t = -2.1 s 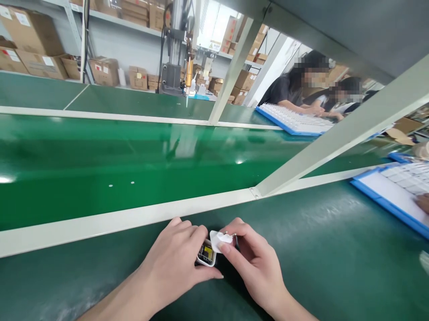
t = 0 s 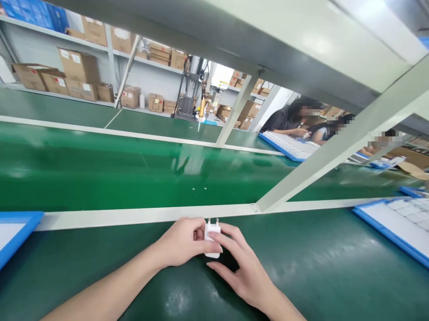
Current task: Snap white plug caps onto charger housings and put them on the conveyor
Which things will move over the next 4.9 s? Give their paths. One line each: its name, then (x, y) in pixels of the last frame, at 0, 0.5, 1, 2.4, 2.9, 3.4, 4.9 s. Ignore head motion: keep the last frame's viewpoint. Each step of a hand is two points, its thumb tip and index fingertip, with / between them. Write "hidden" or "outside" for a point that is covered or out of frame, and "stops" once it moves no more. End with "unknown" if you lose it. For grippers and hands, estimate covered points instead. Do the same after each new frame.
white charger housing: (212, 244) (215, 182) (220, 182) (256, 189) (256, 189) hidden hidden
white two-pin plug cap: (212, 227) (218, 175) (224, 176) (261, 184) (261, 184) hidden hidden
white charger housing: outside outside (28, 173) (152, 302) (187, 270) (203, 255) (207, 240)
white two-pin plug cap: hidden outside hidden (82, 244) (195, 282) (217, 233) (215, 234)
left hand: (221, 251)/(206, 242) (205, 215)/(195, 205) (12, 188)/(8, 180) (45, 299)/(83, 269) unknown
right hand: (213, 259)/(210, 235) (208, 189)/(213, 182) (217, 191)/(216, 185) unknown

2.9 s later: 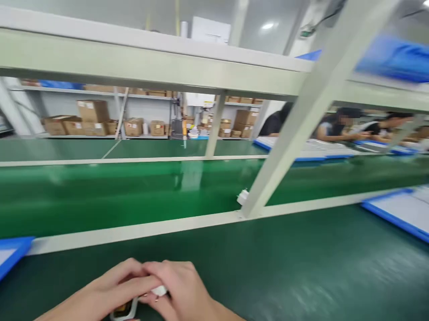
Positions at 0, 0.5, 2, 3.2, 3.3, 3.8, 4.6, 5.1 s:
white charger housing: (150, 276) (179, 265) (181, 249) stops
white two-pin plug cap: (160, 291) (186, 239) (186, 240) (185, 242) (185, 242) (186, 242) (189, 236) (187, 240)
right hand: (143, 298)/(141, 268) (175, 242)/(177, 231) (177, 238)/(180, 238) (173, 241)/(178, 241) (173, 241)/(177, 241) (175, 239)/(180, 241) (179, 233)/(186, 236) (176, 237)/(181, 238)

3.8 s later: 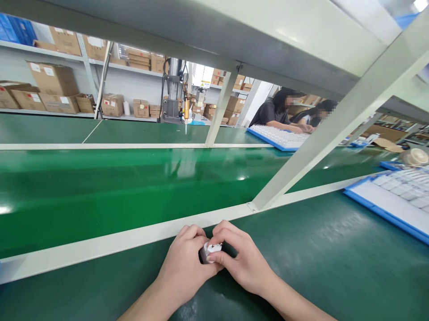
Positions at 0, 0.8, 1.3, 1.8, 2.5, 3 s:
white charger housing: (204, 255) (207, 255) (205, 256) (204, 256) (207, 257) (212, 238)
white two-pin plug cap: (213, 248) (216, 241) (214, 246) (212, 250) (207, 238) (211, 220)
left hand: (217, 261)/(213, 258) (219, 259)/(207, 254) (220, 262)/(212, 255) (214, 264)/(209, 262) (220, 249)/(210, 257) (187, 222)/(208, 233)
right hand: (207, 251)/(211, 251) (213, 244)/(215, 243) (209, 249)/(209, 246) (204, 256)/(206, 255) (224, 260)/(218, 227) (211, 245)/(213, 226)

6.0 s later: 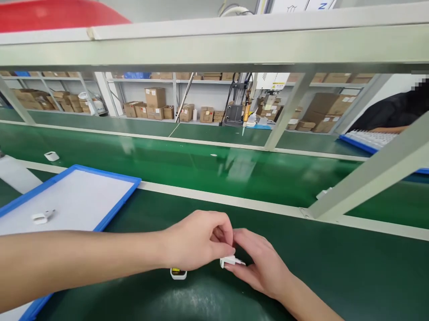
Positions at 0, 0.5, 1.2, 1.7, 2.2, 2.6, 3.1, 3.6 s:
white charger housing: (178, 272) (181, 264) (231, 209) (234, 216) (234, 214) (235, 216) (233, 218) (231, 215)
white two-pin plug cap: (229, 261) (232, 283) (249, 215) (255, 199) (249, 194) (248, 199) (234, 200) (231, 198)
left hand: (233, 247)/(230, 242) (179, 277)/(189, 260) (234, 221)/(232, 211) (239, 235)/(231, 223) (240, 235)/(232, 223) (243, 241)/(236, 227) (246, 248)/(235, 232) (245, 245)/(235, 232)
right hand: (226, 259)/(223, 239) (217, 292)/(218, 257) (242, 227)/(242, 223) (256, 211)/(255, 197) (266, 210)/(255, 213) (257, 209)/(244, 209) (238, 225)/(242, 227) (237, 223)/(238, 223)

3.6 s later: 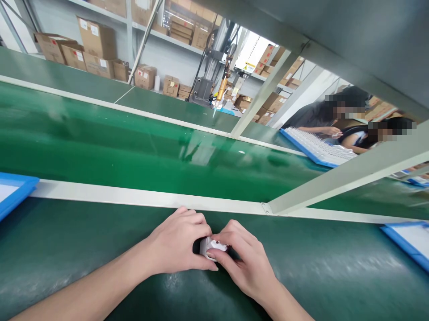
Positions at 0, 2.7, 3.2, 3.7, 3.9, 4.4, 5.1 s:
white charger housing: (206, 249) (297, 171) stops
white two-pin plug cap: (217, 245) (304, 168) stops
white charger housing: hidden hidden hidden (156, 174) (198, 215) (190, 232) (186, 271)
white two-pin plug cap: hidden hidden outside (80, 204) (110, 200) (164, 193) (203, 220)
right hand: (210, 247)/(211, 244) (94, 164)/(93, 146) (135, 192)/(129, 185) (194, 230)/(191, 212) (194, 228)/(194, 203) (193, 242)/(184, 223) (198, 223)/(204, 225)

